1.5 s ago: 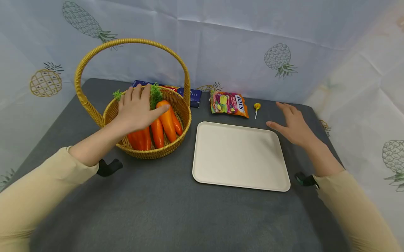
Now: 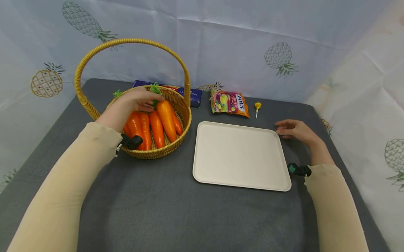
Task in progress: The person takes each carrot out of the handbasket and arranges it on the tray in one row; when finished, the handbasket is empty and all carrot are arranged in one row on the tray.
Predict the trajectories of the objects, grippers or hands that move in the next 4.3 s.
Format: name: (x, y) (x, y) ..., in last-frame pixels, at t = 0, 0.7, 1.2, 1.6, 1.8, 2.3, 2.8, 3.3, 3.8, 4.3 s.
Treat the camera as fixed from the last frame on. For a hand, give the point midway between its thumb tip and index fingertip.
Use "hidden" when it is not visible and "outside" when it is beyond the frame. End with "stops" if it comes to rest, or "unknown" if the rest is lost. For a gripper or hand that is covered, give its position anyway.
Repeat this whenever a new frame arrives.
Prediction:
light orange carrot with green leaves: (166, 118) (167, 117) (167, 118) (168, 118) (168, 117) (166, 114) (166, 110) (169, 97) (199, 122) (228, 137)
left hand: (154, 93) (162, 103) (159, 104) (163, 106) (163, 105) (165, 102) (164, 95) (164, 81) (194, 103) (225, 116)

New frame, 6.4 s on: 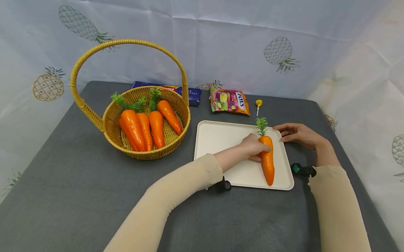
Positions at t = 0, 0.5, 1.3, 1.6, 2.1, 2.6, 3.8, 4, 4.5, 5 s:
left hand: (268, 149) (268, 148) (268, 150) (264, 150) (257, 150) (250, 142) (206, 102) (193, 94) (167, 78) (140, 74)

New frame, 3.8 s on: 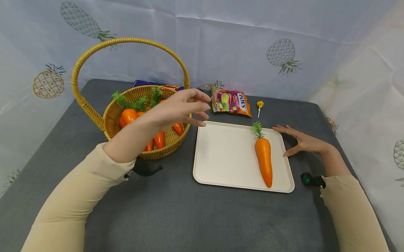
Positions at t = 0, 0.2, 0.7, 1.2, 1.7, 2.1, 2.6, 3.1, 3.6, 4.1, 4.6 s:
glossy orange carrot with green leaves: (131, 117) (131, 117) (131, 117) (131, 117) (131, 117) (131, 117) (131, 117) (131, 117) (138, 128) (141, 126) (144, 124)
left hand: (208, 102) (195, 94) (169, 77) (143, 73) (126, 76) (123, 82) (123, 87) (126, 98) (136, 109) (138, 112) (140, 106)

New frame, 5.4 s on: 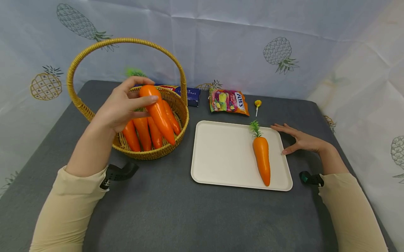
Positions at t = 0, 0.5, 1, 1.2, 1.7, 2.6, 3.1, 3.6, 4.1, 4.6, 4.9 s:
light orange carrot with green leaves: (262, 159) (262, 159) (262, 159) (262, 159) (262, 159) (262, 159) (262, 159) (266, 160) stops
glossy orange carrot with green leaves: (157, 112) (181, 118) (207, 124) (217, 128) (235, 134) (246, 145) (250, 152) (254, 156) (255, 157) stops
left hand: (153, 89) (180, 95) (208, 100) (219, 104) (239, 114) (251, 129) (255, 136) (261, 141) (262, 142) (257, 143) (257, 143)

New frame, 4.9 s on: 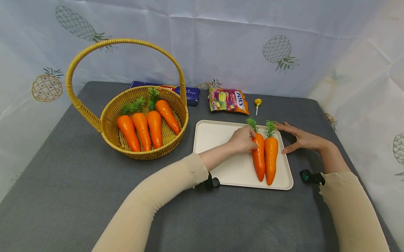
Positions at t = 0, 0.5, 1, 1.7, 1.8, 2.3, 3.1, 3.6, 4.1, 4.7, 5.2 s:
left hand: (257, 142) (261, 137) (256, 118) (222, 82) (215, 80) (185, 86) (161, 83) (160, 89) (162, 92) (165, 99) (167, 109)

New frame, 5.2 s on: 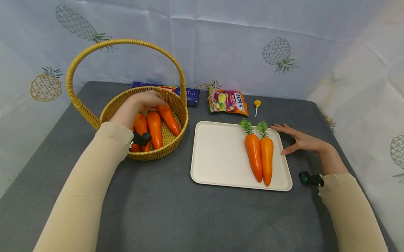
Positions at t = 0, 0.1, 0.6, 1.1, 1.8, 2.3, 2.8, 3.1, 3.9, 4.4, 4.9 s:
slender dark orange carrot: (167, 118) (167, 118) (167, 118) (168, 119) (166, 120) (165, 119) (165, 108) (171, 106) (192, 117) (214, 129) (229, 138)
left hand: (167, 110) (167, 108) (166, 104) (166, 108) (168, 109) (165, 102) (164, 90) (170, 88) (190, 95) (214, 105) (229, 116)

